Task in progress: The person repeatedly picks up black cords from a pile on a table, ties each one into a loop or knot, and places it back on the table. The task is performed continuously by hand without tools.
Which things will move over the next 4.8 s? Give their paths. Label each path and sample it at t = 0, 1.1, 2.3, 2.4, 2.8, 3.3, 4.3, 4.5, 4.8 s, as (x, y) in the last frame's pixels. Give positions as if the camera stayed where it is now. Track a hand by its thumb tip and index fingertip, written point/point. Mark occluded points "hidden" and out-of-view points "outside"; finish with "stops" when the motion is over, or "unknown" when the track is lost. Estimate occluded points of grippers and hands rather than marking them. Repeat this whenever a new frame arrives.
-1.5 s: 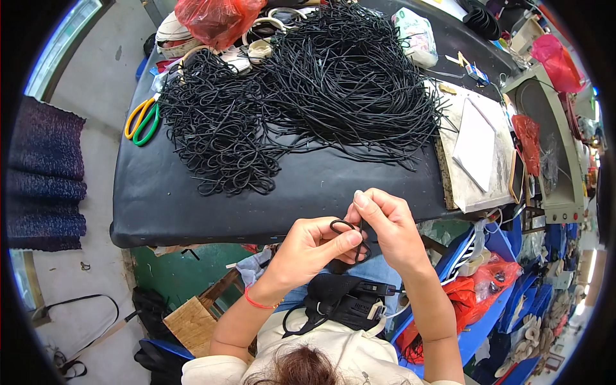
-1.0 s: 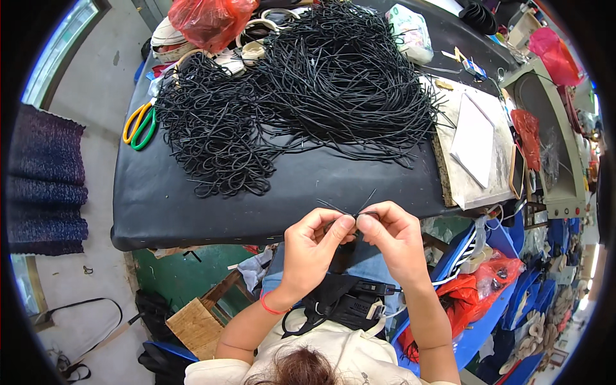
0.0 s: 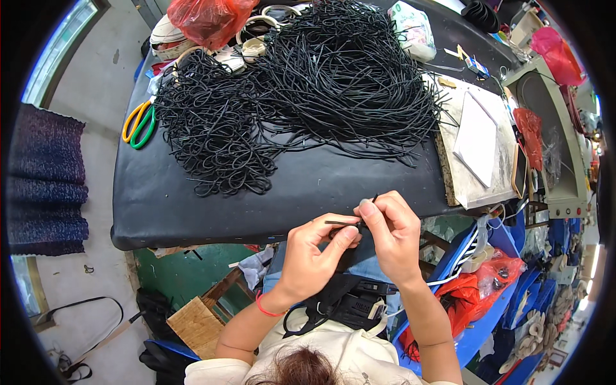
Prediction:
black cord: (359, 223) (347, 213) (304, 182) (236, 152) hidden hidden hidden hidden hidden
black cord: hidden hidden hidden hidden (340, 148) (341, 186) (321, 189) (319, 192) (320, 195)
left hand: (352, 230)/(356, 219) (315, 204)/(340, 210) (291, 188)/(292, 185) (238, 157)/(235, 152) (320, 192)/(327, 175) (327, 201)/(328, 188) (320, 198)/(329, 187) (317, 197)/(324, 188) (317, 199)/(328, 201)
right hand: (362, 205)/(363, 209) (382, 185)/(353, 206) (350, 177)/(349, 176) (353, 159)/(357, 153) (362, 156)/(364, 150) (366, 188)/(362, 178) (343, 201)/(338, 188) (341, 207)/(338, 193) (353, 208)/(352, 197)

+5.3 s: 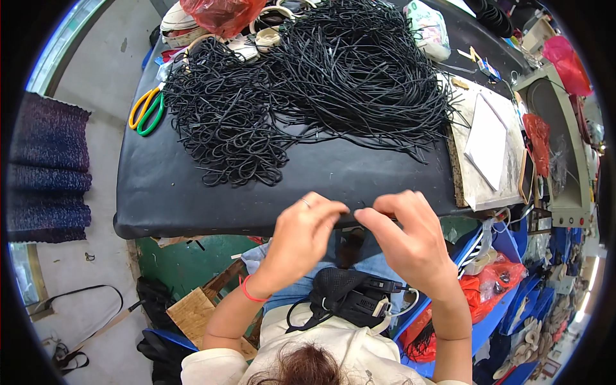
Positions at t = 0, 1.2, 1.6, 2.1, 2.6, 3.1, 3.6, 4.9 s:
black cord: (351, 213) (357, 204) (354, 225) (359, 222) (363, 223) (358, 202) stops
left hand: (338, 216)/(340, 215) (349, 218)/(349, 206) (349, 234)/(345, 209) (357, 231)/(353, 220) (359, 233)/(361, 230) (353, 208)/(354, 206) (352, 199)/(356, 192) (346, 202)/(353, 193)
right hand: (378, 220)/(373, 208) (354, 209)/(368, 204) (359, 206)/(356, 210) (366, 199)/(368, 210) (367, 202)/(378, 225) (370, 200)/(365, 202) (369, 207)/(361, 204) (400, 185)/(379, 181)

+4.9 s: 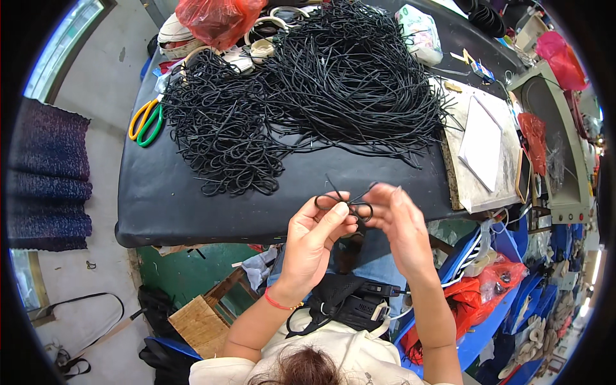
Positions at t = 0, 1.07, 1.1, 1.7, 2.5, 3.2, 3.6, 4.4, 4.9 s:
black cord: (346, 205) (347, 209) (348, 211) (240, 161) hidden hidden hidden hidden hidden
black cord: hidden hidden hidden hidden (360, 201) (333, 185) (302, 181) (354, 224) (343, 201)
left hand: (339, 208)/(346, 199) (342, 216)/(350, 212) (344, 218)/(352, 215) (257, 161)/(240, 156) (352, 205)/(355, 204) (327, 194)/(337, 188) (307, 187)/(318, 181) (343, 228)/(350, 222) (335, 208)/(343, 195)
right hand: (391, 189)/(372, 186) (364, 204)/(359, 198) (362, 205)/(355, 201) (362, 139)/(364, 134) (382, 204)/(381, 186) (352, 206)/(349, 187) (359, 211)/(356, 197) (370, 208)/(362, 197) (354, 237)/(342, 224)

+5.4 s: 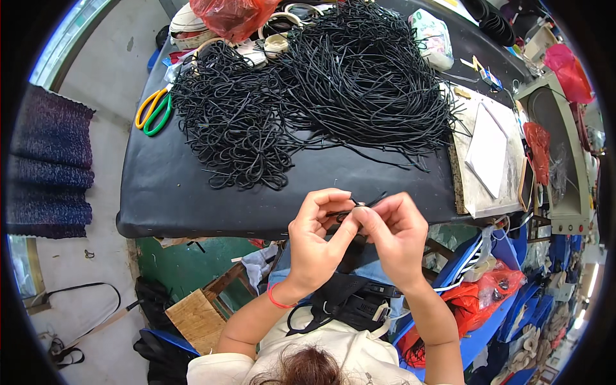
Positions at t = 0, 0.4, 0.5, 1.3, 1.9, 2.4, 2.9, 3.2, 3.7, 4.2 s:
black cord: (357, 206) (362, 221) (367, 225) (366, 227) (364, 214) (374, 222) (374, 228) (375, 205) (364, 211) (362, 200)
left hand: (355, 217)/(347, 197) (358, 231)/(356, 211) (362, 234)/(363, 221) (363, 237)/(369, 232) (360, 220)/(362, 220) (367, 228)/(370, 225) (371, 232)/(371, 225) (372, 222)/(365, 196) (371, 212)/(378, 210) (353, 198)/(357, 188)
right hand: (363, 210)/(370, 211) (371, 203)/(368, 202) (374, 200)/(370, 200) (374, 208)/(375, 222) (373, 221)/(369, 218) (380, 209)/(372, 204) (377, 201)/(380, 203) (391, 187)/(379, 201) (377, 196)/(368, 193) (389, 194)/(377, 193)

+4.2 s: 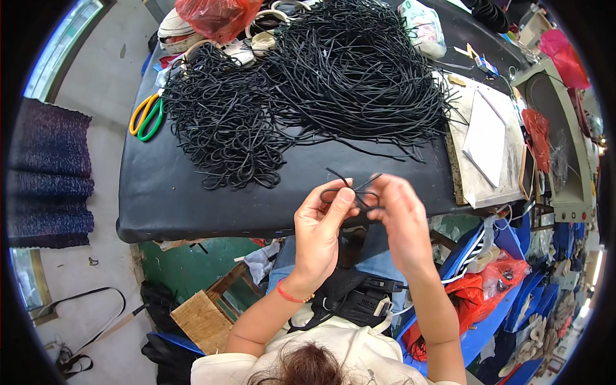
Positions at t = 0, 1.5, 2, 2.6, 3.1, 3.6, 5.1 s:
black cord: (353, 193) (357, 200) (360, 211) (353, 204) (348, 202) (348, 205) hidden
pile of knotted black cords: (222, 117) (222, 117) (222, 117) (222, 117) (222, 117) (222, 117) (198, 103)
left hand: (344, 192)/(348, 182) (349, 206)/(349, 195) (353, 216)/(357, 204) (341, 207)/(348, 201) (327, 190)/(342, 194) (341, 207)/(343, 202) (211, 155)/(217, 125)
right hand: (380, 186)/(369, 185) (370, 202)/(363, 199) (366, 195)/(363, 197) (366, 198)/(358, 206) (370, 198)/(357, 202) (356, 212)/(351, 208) (396, 173)/(396, 172)

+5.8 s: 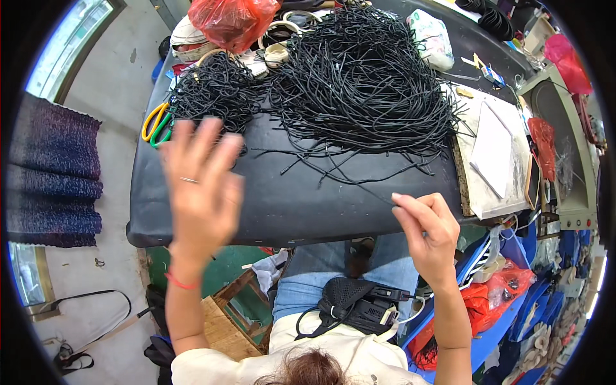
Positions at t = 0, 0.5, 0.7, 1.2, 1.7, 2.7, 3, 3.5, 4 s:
black cord: (364, 189) (394, 214) (371, 196) (337, 196) (363, 212) (369, 212) (373, 214) (375, 229) (383, 229)
left hand: (231, 183)/(240, 139) (367, 227)/(374, 226) (364, 223)/(370, 221) (337, 200)/(347, 200) (362, 219)/(366, 222) (358, 217)/(363, 203) (364, 223)/(368, 208) (362, 240)/(357, 215) (377, 245)/(378, 241)
right hand: (398, 212)/(400, 195) (427, 201)/(433, 187) (410, 201)/(414, 186) (380, 223)/(376, 208) (378, 223)/(380, 209) (375, 229)/(370, 221) (376, 221)/(377, 222) (382, 209)/(378, 210) (392, 198)/(391, 209)

